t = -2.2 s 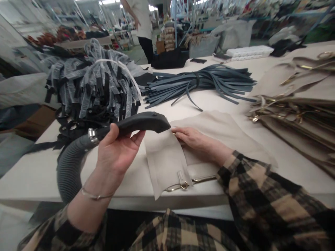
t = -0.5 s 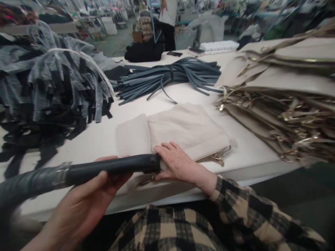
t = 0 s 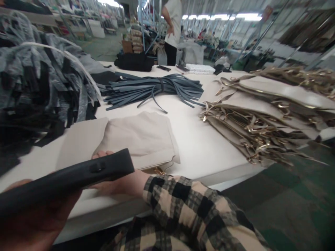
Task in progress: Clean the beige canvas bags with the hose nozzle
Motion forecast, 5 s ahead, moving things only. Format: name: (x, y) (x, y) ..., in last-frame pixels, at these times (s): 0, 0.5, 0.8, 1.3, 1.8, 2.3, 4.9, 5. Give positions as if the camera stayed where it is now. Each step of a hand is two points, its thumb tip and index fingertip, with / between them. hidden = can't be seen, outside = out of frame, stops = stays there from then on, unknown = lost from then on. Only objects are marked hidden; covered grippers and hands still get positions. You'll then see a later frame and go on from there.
black hose nozzle: (125, 164) (140, 155) (147, 150) (153, 148) (138, 109) (150, 114) outside outside
beige canvas bag: (120, 142) (118, 141) (128, 138) (127, 138) (138, 152) (135, 157) hidden (140, 136)
right hand: (90, 186)/(95, 173) (146, 190)/(147, 165) (147, 187)/(143, 170) (149, 186)/(141, 174) (156, 132)/(158, 127) (143, 142)/(147, 132) unknown

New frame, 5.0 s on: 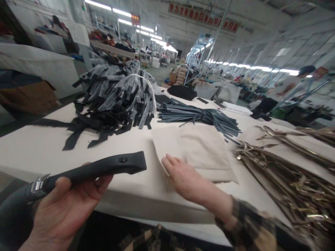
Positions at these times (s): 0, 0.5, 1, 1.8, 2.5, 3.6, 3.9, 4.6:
black hose nozzle: (97, 168) (120, 145) (137, 138) (158, 136) (131, 144) (156, 164) (159, 166) (171, 167)
beige canvas bag: (194, 152) (194, 160) (194, 161) (196, 163) (195, 161) (199, 156) stops
left hand: (65, 169)/(75, 155) (114, 145)/(111, 144) (136, 137)/(131, 136) (160, 135)/(155, 133) (124, 141)/(123, 140) (153, 167)/(149, 159) (157, 168)/(154, 161) (170, 169)/(165, 162)
right hand: (169, 176)/(164, 163) (161, 160)/(157, 150) (161, 160)/(159, 152) (167, 152)/(166, 155) (172, 146)/(170, 143) (185, 173)/(180, 169) (184, 176)/(180, 169) (187, 172)/(184, 170)

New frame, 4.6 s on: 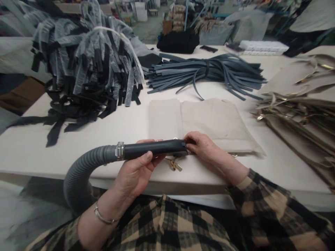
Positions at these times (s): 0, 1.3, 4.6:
black hose nozzle: (155, 148) (116, 156) (121, 168)
beige canvas bag: (202, 127) (198, 130) (181, 124)
left hand: (151, 152)/(149, 142) (97, 161)/(104, 151) (88, 172)/(105, 163)
right hand: (188, 145)/(185, 145) (180, 163)/(174, 163) (200, 137)/(195, 137)

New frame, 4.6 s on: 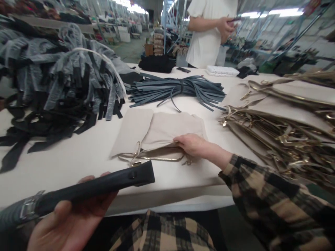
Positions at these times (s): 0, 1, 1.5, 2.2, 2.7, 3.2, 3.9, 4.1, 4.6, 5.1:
black hose nozzle: (99, 185) (129, 158) (120, 147) (110, 161) (141, 146) (163, 138) (145, 140) (138, 136) (118, 156) (110, 163)
beige canvas bag: (161, 135) (164, 142) (163, 139) (168, 133) (171, 129) (166, 132) (166, 136) (165, 139) (159, 134) (158, 134)
left hand: (59, 194)/(80, 182) (122, 160)/(124, 153) (118, 146)/(115, 145) (94, 165)/(101, 157) (137, 148)/(137, 142) (163, 141)/(158, 135) (141, 142)/(141, 138) (133, 137)/(133, 133) (104, 160)/(115, 149) (94, 171)/(107, 158)
right hand: (179, 145)/(175, 146) (173, 138)/(171, 138) (176, 136)/(171, 135) unknown

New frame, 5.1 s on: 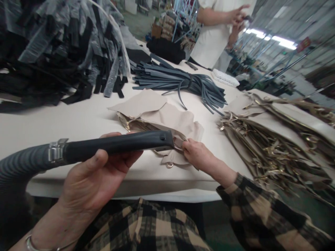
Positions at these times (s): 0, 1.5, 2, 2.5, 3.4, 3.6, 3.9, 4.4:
black hose nozzle: (121, 144) (164, 151) (163, 156) (119, 152) (94, 122) (108, 116) (73, 119) (47, 134)
beige canvas bag: (161, 124) (170, 127) (167, 125) (166, 134) (171, 142) (168, 145) (171, 146) (165, 151)
left hand: (106, 148)/(115, 137) (164, 153)/(161, 144) (161, 165)/(159, 148) (104, 159)/(110, 145) (80, 123)/(84, 118) (99, 118)/(101, 115) (40, 122)/(55, 116) (12, 138)/(28, 130)
right hand: (185, 149)/(183, 151) (189, 145)/(192, 150) (186, 146)/(184, 144) (150, 116)/(141, 108) (157, 110)/(156, 110) (154, 114)/(151, 116) (156, 116)/(152, 116) (149, 120)/(143, 118)

